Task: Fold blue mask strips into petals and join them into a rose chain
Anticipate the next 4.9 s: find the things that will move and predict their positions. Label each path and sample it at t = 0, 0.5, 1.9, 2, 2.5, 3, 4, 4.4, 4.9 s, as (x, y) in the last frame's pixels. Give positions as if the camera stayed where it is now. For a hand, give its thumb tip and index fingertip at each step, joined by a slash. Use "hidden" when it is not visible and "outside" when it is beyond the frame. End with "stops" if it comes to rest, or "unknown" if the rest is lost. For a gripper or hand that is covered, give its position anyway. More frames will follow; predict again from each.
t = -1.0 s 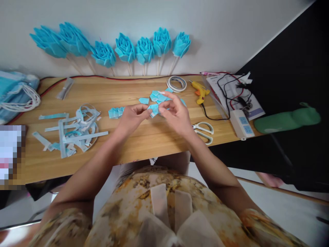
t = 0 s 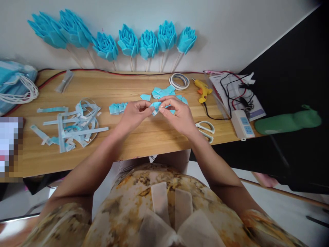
folded blue mask petal: (156, 108) (155, 109) (153, 107) (153, 106) (147, 102) (148, 101) (148, 99) (151, 98) (150, 98)
left hand: (155, 108)/(152, 114) (157, 109)/(153, 115) (154, 103)/(151, 105) (153, 103)/(151, 105) (147, 97)/(144, 101) (148, 98)/(145, 101) (144, 94)/(143, 97) (150, 102)/(151, 104) (151, 102)/(150, 104)
right hand: (160, 109)/(160, 111) (158, 110)/(158, 112) (154, 110)/(152, 90) (154, 109)/(152, 91) (155, 102)/(149, 95) (166, 95)/(162, 99) (151, 102)/(154, 107) stops

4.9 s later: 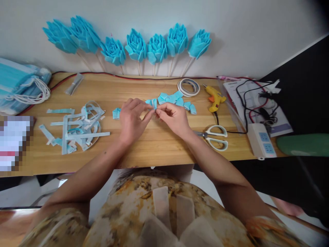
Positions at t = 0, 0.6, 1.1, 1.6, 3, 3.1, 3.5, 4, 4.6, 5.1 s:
left hand: (154, 110)/(154, 111) (152, 111)/(153, 115) (150, 103)/(148, 100) (155, 109)/(151, 112) (152, 110)/(153, 114) (152, 111)/(153, 115) (152, 112)/(153, 116) (152, 111)/(153, 117) (148, 102)/(147, 104) (152, 108)/(150, 111)
right hand: (156, 110)/(156, 113) (156, 112)/(156, 115) (156, 111)/(157, 114) (154, 114)/(159, 118) (158, 111)/(158, 116) (158, 111)/(158, 116) (158, 111)/(158, 116) (159, 112)/(158, 116) (158, 113)/(159, 116) (156, 113)/(162, 117)

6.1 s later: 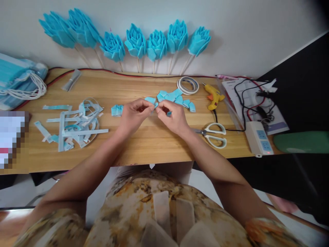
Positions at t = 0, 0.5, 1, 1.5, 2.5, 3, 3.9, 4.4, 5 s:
folded blue mask petal: (156, 106) (155, 107) (153, 109) (154, 111) (154, 109) (154, 109) (69, 81) (37, 119) (66, 107)
left hand: (153, 108)/(153, 110) (153, 108)/(153, 110) (152, 104)/(150, 110) (151, 109)/(150, 111) (153, 109)/(153, 111) (153, 109)/(153, 111) (65, 78)/(60, 85) (33, 118)/(29, 122) (57, 107)/(57, 110)
right hand: (157, 109)/(160, 114) (157, 109)/(160, 115) (156, 107)/(159, 110) (157, 110)/(160, 113) (157, 108)/(161, 113) (157, 109)/(161, 114) (153, 105)/(154, 111) (99, 105)/(103, 112) (70, 100)/(76, 108)

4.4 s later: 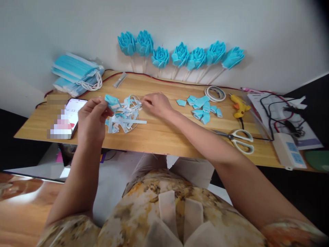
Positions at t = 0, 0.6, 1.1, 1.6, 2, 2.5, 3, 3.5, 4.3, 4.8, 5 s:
folded blue mask petal: (112, 102) (128, 97) (160, 103) (190, 101) (189, 96) (187, 98) (186, 102) stops
left hand: (110, 101)/(106, 104) (122, 96)/(122, 98) (155, 97)/(155, 102) (187, 104)/(183, 107) (187, 100)/(182, 105) (183, 104)/(183, 106) (182, 108)/(183, 110) stops
right hand: (143, 100)/(144, 107) (135, 91)/(133, 99) (163, 106)/(165, 109) (199, 104)/(192, 111) (192, 102)/(191, 107) (188, 105)/(189, 109) (187, 108)/(187, 113) stops

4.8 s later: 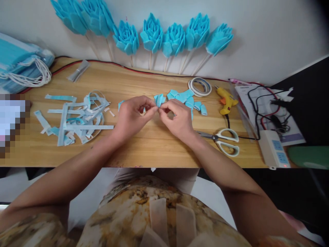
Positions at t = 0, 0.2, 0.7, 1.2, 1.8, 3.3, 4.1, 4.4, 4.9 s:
folded blue mask petal: (160, 100) (159, 101) (158, 100) (162, 95) (160, 97) (169, 103) (154, 126) (157, 123) (154, 124)
chain of blue petals: hidden hidden hidden (131, 108) (131, 108) (131, 108) (134, 114) (136, 118) (136, 123)
small white tape backing strip: hidden hidden (154, 108) (129, 80) (87, 101) hidden hidden hidden hidden
left hand: (154, 108)/(154, 111) (152, 108)/(154, 111) (151, 108)/(151, 111) (124, 83)/(122, 89) (79, 102)/(78, 111) (130, 97)/(129, 98) unknown
right hand: (162, 108)/(162, 115) (161, 108)/(161, 115) (160, 108)/(161, 115) (165, 101)/(167, 106) (161, 104)/(161, 109) (172, 97)/(174, 98) (154, 117)/(155, 118) (158, 115)/(159, 116) (154, 116)/(156, 117)

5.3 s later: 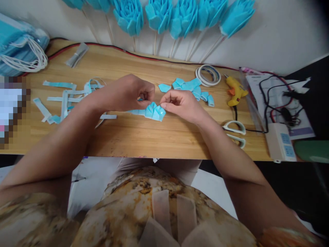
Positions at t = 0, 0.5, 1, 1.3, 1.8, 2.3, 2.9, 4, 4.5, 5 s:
folded blue mask petal: (159, 113) (157, 114) (156, 114) (155, 114) stops
left hand: (148, 105)/(147, 105) (147, 103)/(150, 104) (145, 124)/(150, 124) (145, 126)/(149, 120) (146, 125)/(144, 126) (142, 124)/(145, 124) (140, 123)/(144, 126) stops
right hand: (160, 106)/(161, 107) (158, 107)/(158, 108) (157, 106)/(157, 109) (157, 106)/(156, 108) (161, 105)/(151, 106) (157, 111)/(149, 118) (157, 107)/(149, 113) (155, 107)/(149, 114) (155, 106)/(150, 113) (158, 104)/(152, 112)

